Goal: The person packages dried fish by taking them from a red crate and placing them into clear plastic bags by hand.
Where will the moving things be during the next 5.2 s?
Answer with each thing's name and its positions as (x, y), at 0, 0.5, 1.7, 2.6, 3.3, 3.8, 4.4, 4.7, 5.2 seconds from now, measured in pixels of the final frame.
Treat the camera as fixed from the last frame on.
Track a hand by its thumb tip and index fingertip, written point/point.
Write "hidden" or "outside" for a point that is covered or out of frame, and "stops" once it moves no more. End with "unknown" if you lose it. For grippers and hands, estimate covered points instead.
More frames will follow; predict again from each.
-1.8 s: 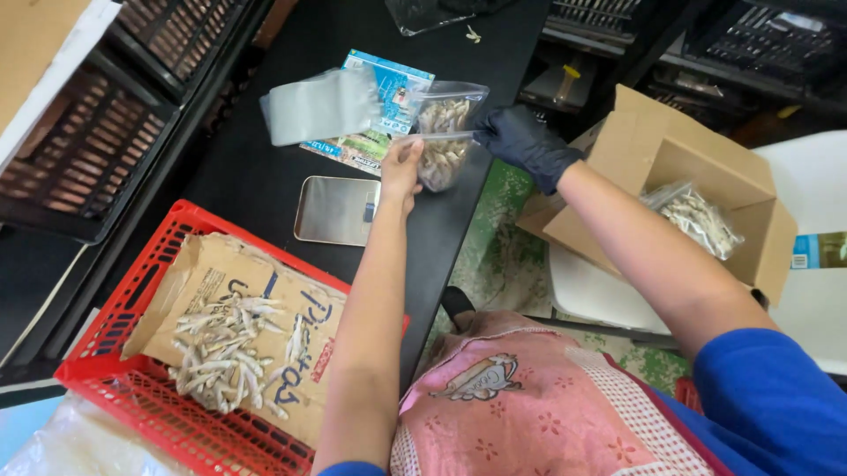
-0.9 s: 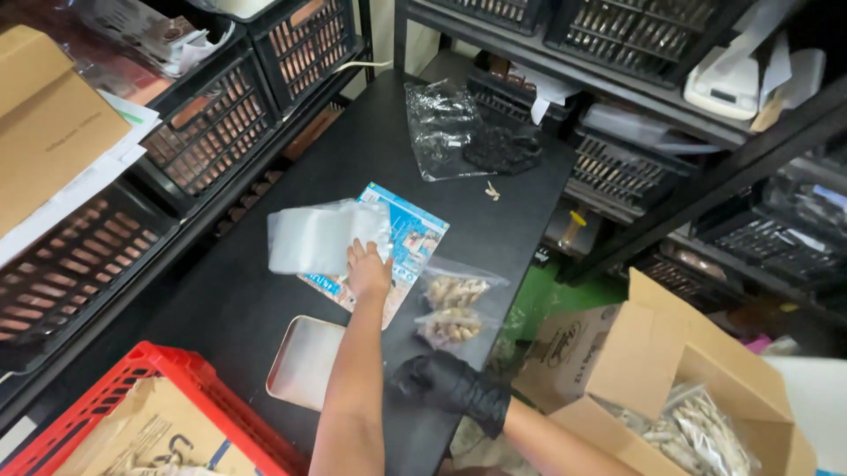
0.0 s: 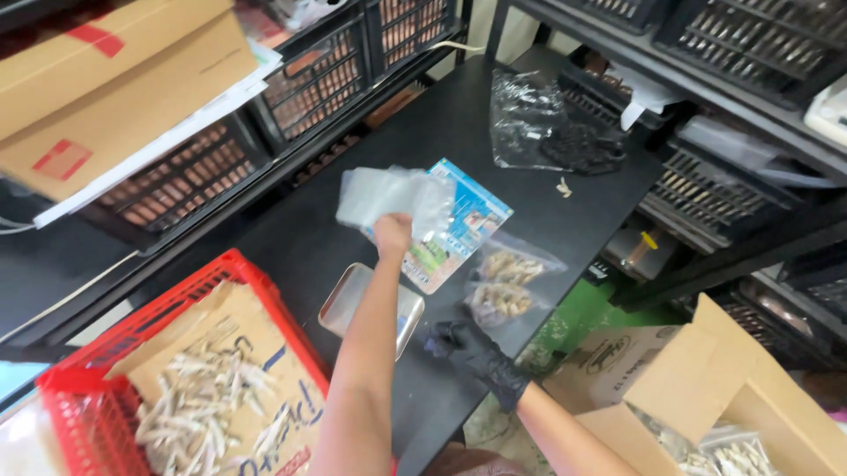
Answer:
clear plastic zip bag: (390, 202) (373, 222) (194, 444) (175, 421) outside outside outside outside outside
left hand: (407, 220)/(408, 221) (402, 275)/(402, 272) (180, 436)/(157, 408) (129, 436)/(132, 434) outside outside outside outside outside
right hand: (433, 341)/(441, 351) (406, 263)/(398, 263) (242, 458)/(235, 427) (192, 466)/(178, 433) outside outside/(235, 461) (242, 374)/(247, 354) (255, 376)/(261, 357) (227, 409)/(228, 387)

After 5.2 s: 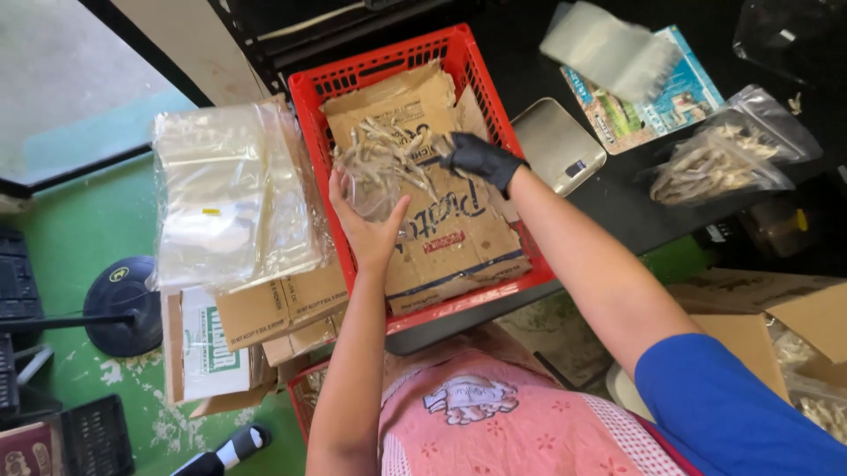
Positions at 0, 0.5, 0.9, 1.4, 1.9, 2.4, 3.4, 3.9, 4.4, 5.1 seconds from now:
clear plastic zip bag: (372, 188) (369, 190) (370, 187) (367, 182) (362, 180) (408, 179) (458, 184) (374, 188) (355, 203) (351, 203)
handful of dried fish: hidden hidden hidden (387, 145) (385, 134) (430, 141) (454, 169) hidden hidden hidden
left hand: (409, 193)/(331, 166) (410, 199)/(331, 170) (408, 198)/(332, 173) (406, 187)/(331, 171) (403, 184)/(326, 170) (449, 192)/(373, 149) (485, 195)/(428, 131) (410, 195)/(334, 164) (392, 210)/(308, 184) (390, 208)/(305, 186)
right hand: (431, 163)/(432, 148) (403, 169)/(408, 153) (407, 129)/(417, 111) (379, 124)/(378, 101) (372, 149)/(376, 127) (462, 127)/(448, 124) (476, 185)/(454, 153) (428, 129)/(423, 120) (410, 167)/(407, 153) (378, 184)/(376, 166)

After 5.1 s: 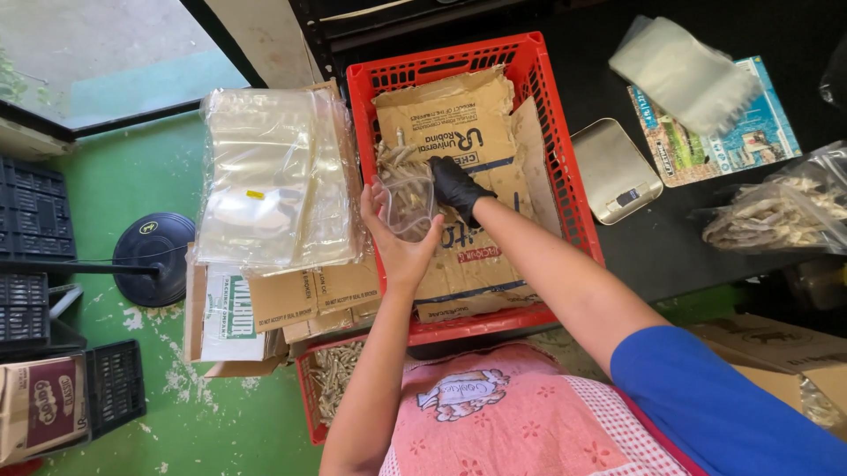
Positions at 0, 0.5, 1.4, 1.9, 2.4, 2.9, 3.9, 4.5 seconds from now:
clear plastic zip bag: (405, 205) (424, 206) (476, 201) (461, 170) (472, 162) (481, 199) (493, 216) (518, 229)
handful of dried fish: (426, 169) (480, 134) (470, 186) (456, 175) hidden hidden hidden hidden
left hand: (442, 215)/(362, 182) (467, 222)/(388, 181) (515, 206)/(446, 159) (432, 204)/(368, 164) (389, 180)/(389, 157) (414, 184)/(406, 178) (505, 261)/(482, 165) (538, 248)/(533, 181)
right hand: (422, 180)/(423, 162) (484, 146)/(468, 129) (485, 176)/(499, 173) (500, 179)/(494, 146) (526, 200)/(488, 157) (519, 223)/(516, 216) (500, 241)/(494, 224) (519, 224)/(510, 214)

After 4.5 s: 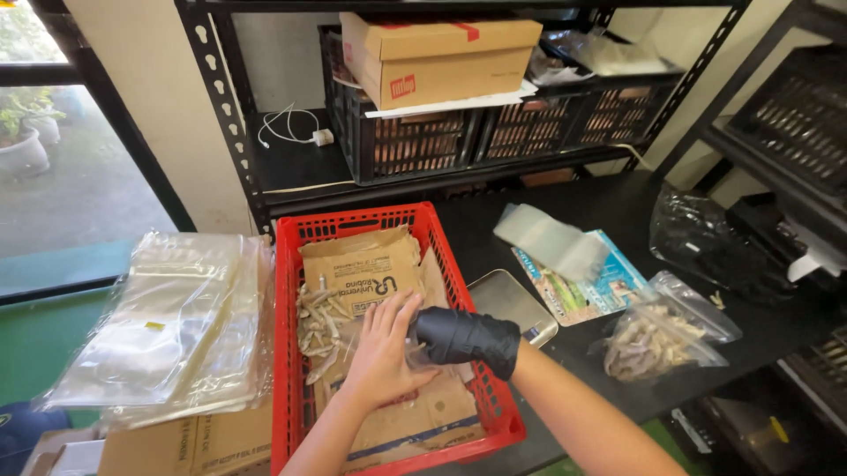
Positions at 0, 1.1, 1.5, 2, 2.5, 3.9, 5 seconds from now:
clear plastic zip bag: (416, 349) (335, 306) (322, 310) (327, 311) (310, 317) (321, 314) (352, 314)
handful of dried fish: hidden hidden hidden hidden (373, 329) (377, 285) (375, 295)
left hand: (439, 370)/(421, 297) (363, 323)/(306, 280) (353, 319)/(291, 283) (356, 325)/(292, 287) (344, 324)/(278, 292) (362, 332)/(288, 287) (391, 330)/(352, 262)
right hand: (416, 342)/(409, 337) (407, 330)/(371, 310) (371, 332)/(361, 324) (357, 352)/(351, 356) (378, 336)/(371, 330) (372, 302)/(374, 288) (393, 305)/(387, 286)

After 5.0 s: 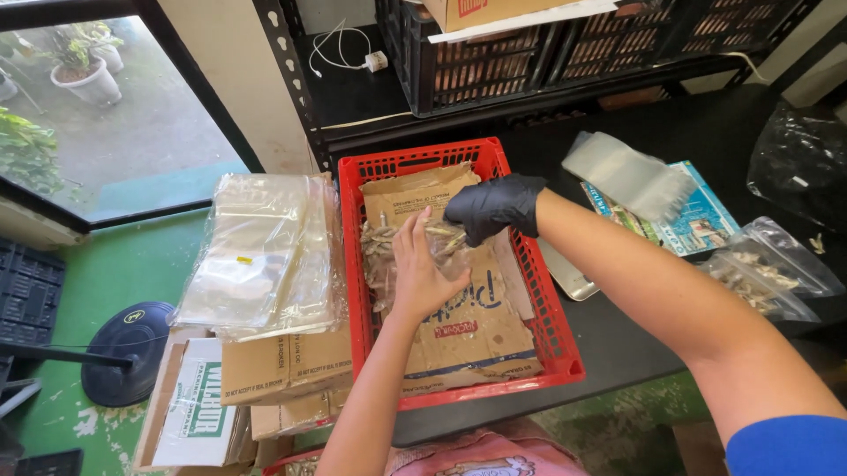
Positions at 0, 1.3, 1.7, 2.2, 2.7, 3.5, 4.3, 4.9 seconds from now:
clear plastic zip bag: (426, 258) (432, 278) (433, 276) (424, 270) (433, 254) (476, 268) (454, 302) (464, 299)
left hand: (463, 273)/(426, 208) (465, 280)/(440, 200) (463, 279)/(425, 196) (451, 273)/(406, 194) (469, 270)/(416, 182) (496, 267)/(451, 154) (442, 273)/(456, 174) (448, 257)/(475, 175)
right hand: (464, 249)/(457, 229) (458, 256)/(447, 238) (453, 249)/(425, 243) (440, 255)/(441, 234) (449, 248)/(438, 233) (480, 238)/(461, 226) (475, 260)/(454, 258) (475, 260)/(461, 261)

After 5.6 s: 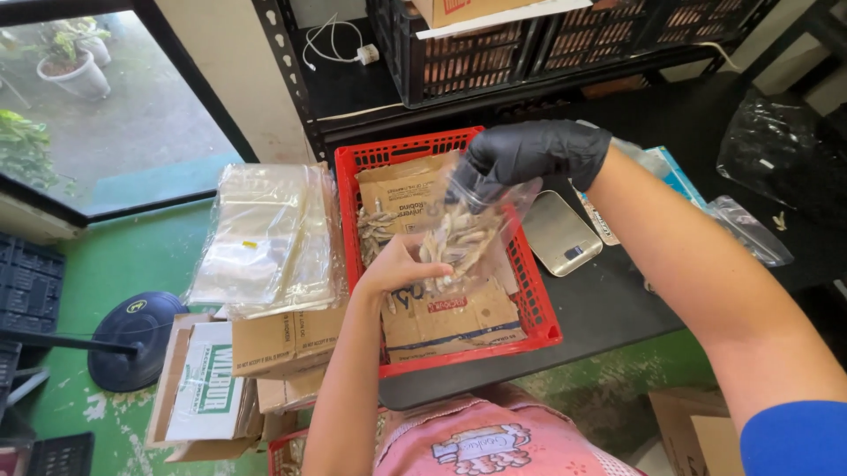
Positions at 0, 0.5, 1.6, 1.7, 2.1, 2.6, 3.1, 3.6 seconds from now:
clear plastic zip bag: (470, 231) (439, 236) (425, 204) (418, 195) (380, 225) (341, 237) (352, 230) (364, 232)
left hand: (452, 274)/(448, 242) (386, 214)/(385, 205) (359, 209)/(356, 179) (339, 208)/(351, 179) (346, 215)/(343, 206) (294, 232)/(301, 224) (300, 226)/(309, 218) (315, 226)/(322, 218)
right hand: (476, 208)/(470, 202) (465, 227)/(459, 202) (425, 224)/(408, 211) (421, 223)/(403, 209) (421, 229)/(401, 211) (376, 283)/(369, 260) (392, 251)/(386, 244) (395, 302)/(409, 279)

